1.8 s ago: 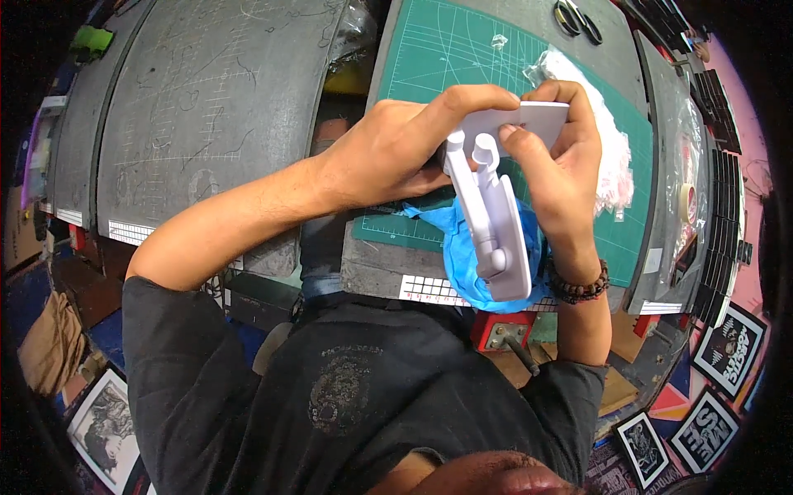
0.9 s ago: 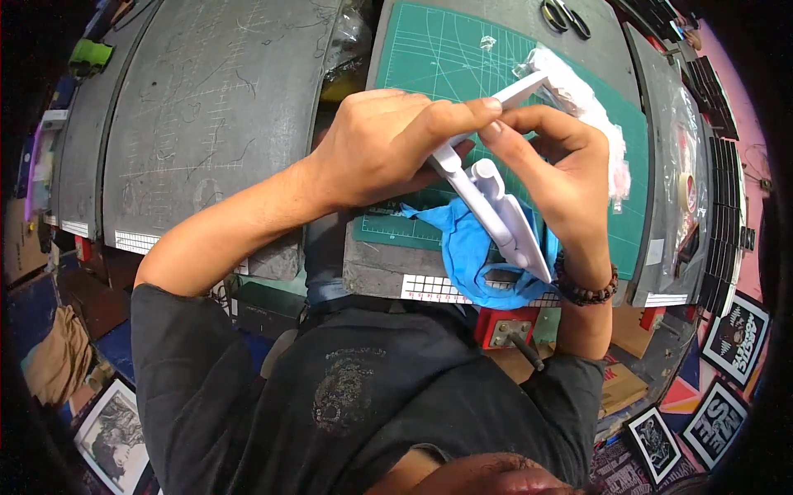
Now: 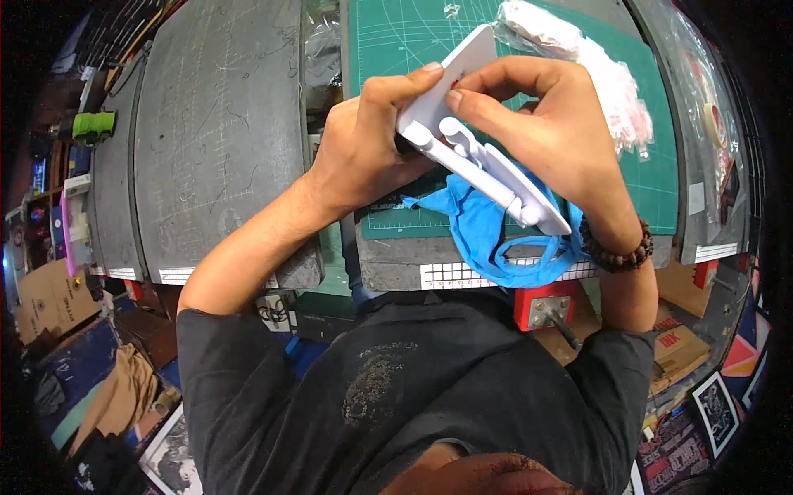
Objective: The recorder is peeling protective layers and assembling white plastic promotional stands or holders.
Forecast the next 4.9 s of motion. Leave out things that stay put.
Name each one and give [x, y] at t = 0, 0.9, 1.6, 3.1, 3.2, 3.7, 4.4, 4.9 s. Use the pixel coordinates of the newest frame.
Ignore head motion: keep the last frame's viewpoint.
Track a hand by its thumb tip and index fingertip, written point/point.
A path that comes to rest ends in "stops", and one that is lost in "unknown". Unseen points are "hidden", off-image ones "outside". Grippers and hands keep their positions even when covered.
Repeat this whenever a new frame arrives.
white folding phone stand: [468, 148] [479, 154] [478, 157] [479, 146] [480, 146] [483, 156] stops
left hand: [448, 149]/[434, 67] [439, 142]/[468, 82] [445, 147]/[466, 83] [454, 150]/[456, 75] [452, 148]/[459, 77] [453, 150]/[466, 85] [457, 167]/[447, 81] [459, 168]/[447, 84]
right hand: [459, 99]/[465, 94] [465, 101]/[471, 96] [469, 103]/[471, 106] [464, 95]/[469, 88] [465, 94]/[471, 89] [473, 105]/[477, 108] [468, 108]/[470, 102] [472, 102]/[471, 98]

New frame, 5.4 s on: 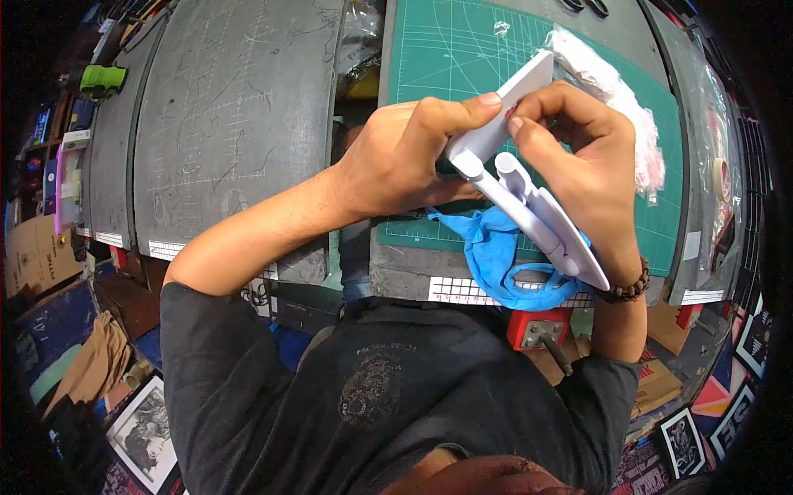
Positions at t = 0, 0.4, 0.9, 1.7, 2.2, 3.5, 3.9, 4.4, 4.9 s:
white folding phone stand: [513, 177] [497, 176] [481, 183] [493, 171] [485, 173] [481, 151] [491, 151] [493, 173] [493, 171]
left hand: [480, 188]/[490, 107] [487, 192]/[474, 98] [477, 197]/[475, 100] [473, 180]/[463, 90] [480, 188]/[470, 89] [466, 200]/[465, 68] [452, 130]/[464, 68] [501, 128]/[506, 106] [490, 120]/[494, 112]
right hand: [515, 125]/[514, 123] [512, 126]/[511, 124] [511, 130]/[516, 132] [504, 119]/[506, 111] [505, 122]/[508, 115] [517, 109]/[519, 103] [520, 110]/[524, 108] [519, 129]/[525, 116] [516, 129]/[522, 119]

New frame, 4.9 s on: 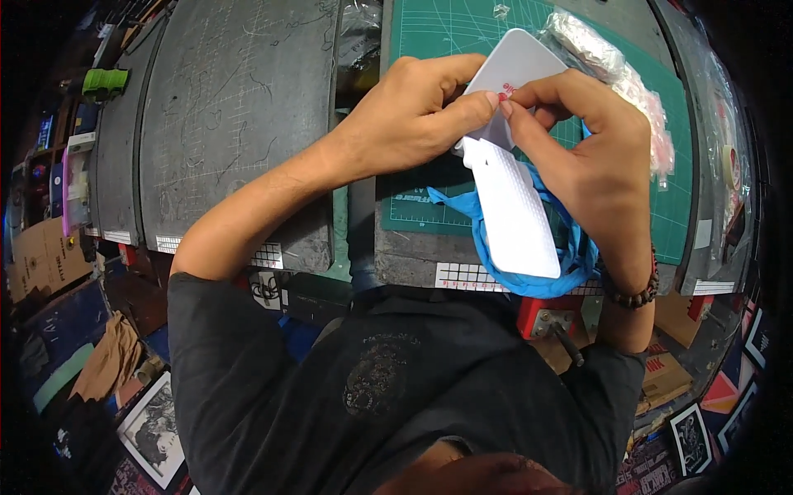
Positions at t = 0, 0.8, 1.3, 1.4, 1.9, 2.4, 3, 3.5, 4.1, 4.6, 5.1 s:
left hand: [493, 101]/[497, 94] [485, 97]/[499, 82] [482, 98]/[496, 90] [482, 98]/[496, 90] [483, 98]/[497, 88] [482, 95]/[493, 88] [490, 95]/[496, 85] [488, 87]/[476, 105] stops
right hand: [520, 110]/[525, 99] [510, 113]/[520, 110] [511, 112]/[518, 108] [511, 112]/[519, 110] [513, 114]/[520, 110] [519, 112]/[524, 109] [504, 106]/[517, 100] stops

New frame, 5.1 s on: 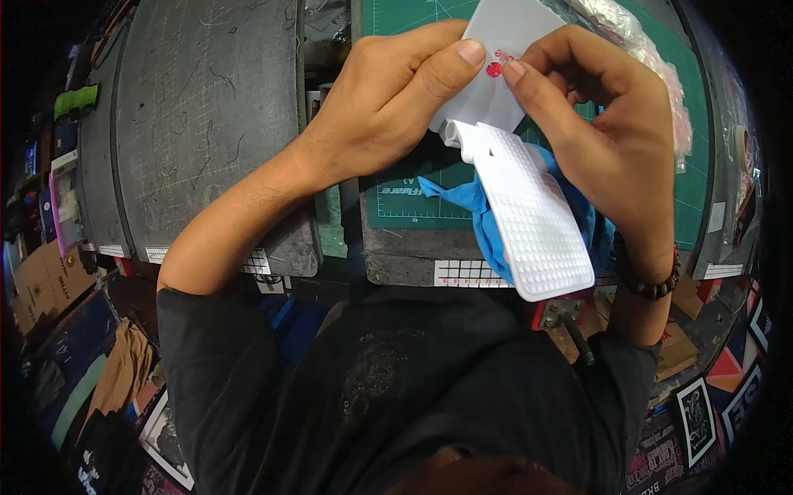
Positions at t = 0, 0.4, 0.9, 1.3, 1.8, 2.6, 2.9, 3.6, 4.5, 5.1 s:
left hand: [481, 52]/[478, 75] [481, 52]/[477, 77] [480, 52]/[476, 77] [479, 51]/[480, 76] [477, 49]/[475, 74] [477, 49]/[482, 66] [478, 45]/[489, 56] [476, 44]/[484, 64] [473, 42]/[482, 62] [481, 46]/[479, 70]
right hand: [509, 76]/[525, 81] [510, 75]/[525, 81] [512, 75]/[526, 83] [507, 75]/[522, 83] [511, 75]/[523, 81] [503, 81]/[515, 71] [512, 78]/[518, 61] [515, 69]/[520, 63] [513, 76]/[509, 52] [509, 71]/[505, 49]

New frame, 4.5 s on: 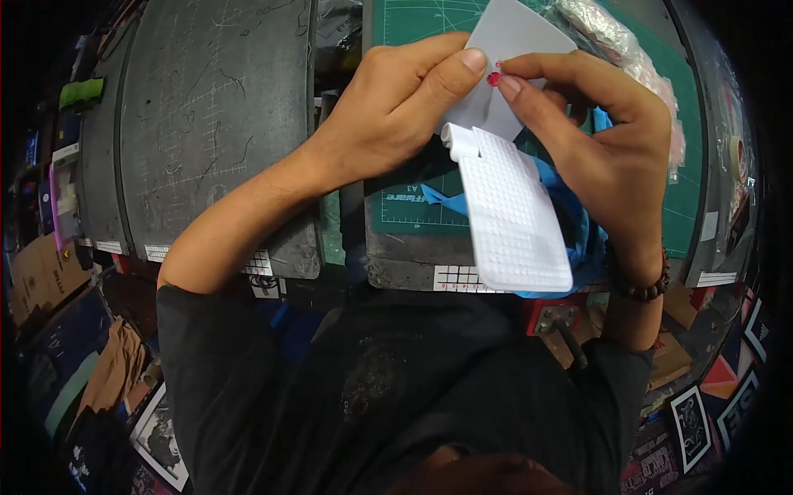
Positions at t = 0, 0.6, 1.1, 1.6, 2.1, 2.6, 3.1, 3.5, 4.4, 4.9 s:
white folding phone stand: [494, 144] [504, 142] [505, 140] [505, 141] [491, 137] [467, 150] [478, 156] [480, 156] [484, 157] [488, 156]
left hand: [480, 58]/[486, 76] [487, 62]/[483, 84] [487, 59]/[481, 84] [483, 59]/[485, 80] [474, 48]/[493, 61] [472, 54]/[493, 73] [496, 72]/[501, 92] [482, 67]/[498, 91] [496, 78]/[499, 91] [498, 81]/[498, 86]
right hand: [516, 91]/[513, 68] [512, 86]/[508, 65] [517, 81]/[513, 65] [522, 81]/[518, 67] [519, 79]/[517, 59] [530, 74]/outside [522, 82]/[527, 28] [523, 80]/[527, 30] [520, 83]/[526, 32] [521, 88]/[531, 43]

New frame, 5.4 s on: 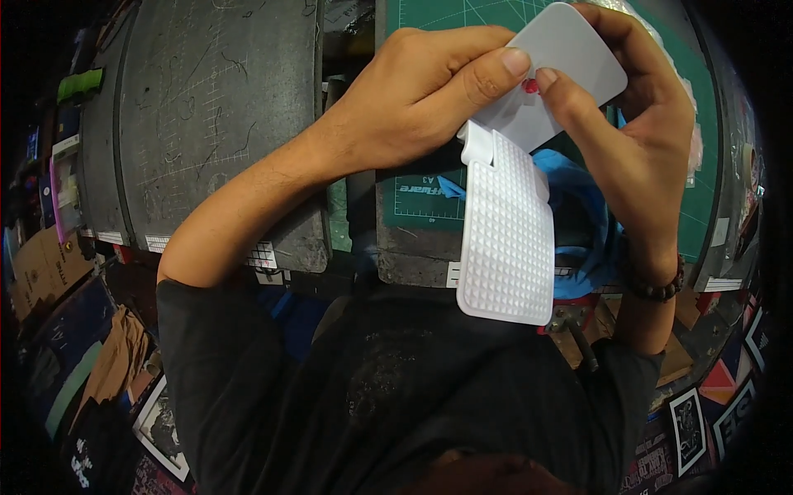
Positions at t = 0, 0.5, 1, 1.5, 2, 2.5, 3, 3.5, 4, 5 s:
white folding phone stand: [512, 147] [515, 126] [525, 133] [529, 130] [527, 131] [522, 121] [516, 110] [501, 108] [499, 99] outside
left hand: [527, 70]/[516, 82] [497, 24]/[520, 57] [500, 32]/[520, 72] [509, 42]/[507, 69] [508, 41]/[501, 74] [500, 26]/[522, 47] [505, 28]/[516, 54] [494, 33]/[505, 72] [496, 28]/[507, 72] outside
right hand: [547, 76]/[558, 29] [533, 83]/[570, 68] [519, 82]/[553, 71] [538, 71]/[552, 62] [546, 72]/[560, 67] [571, 49]/[596, 5] [524, 55]/outside [494, 77]/[544, 37] [508, 44]/[545, 53] [503, 106]/[496, 23]

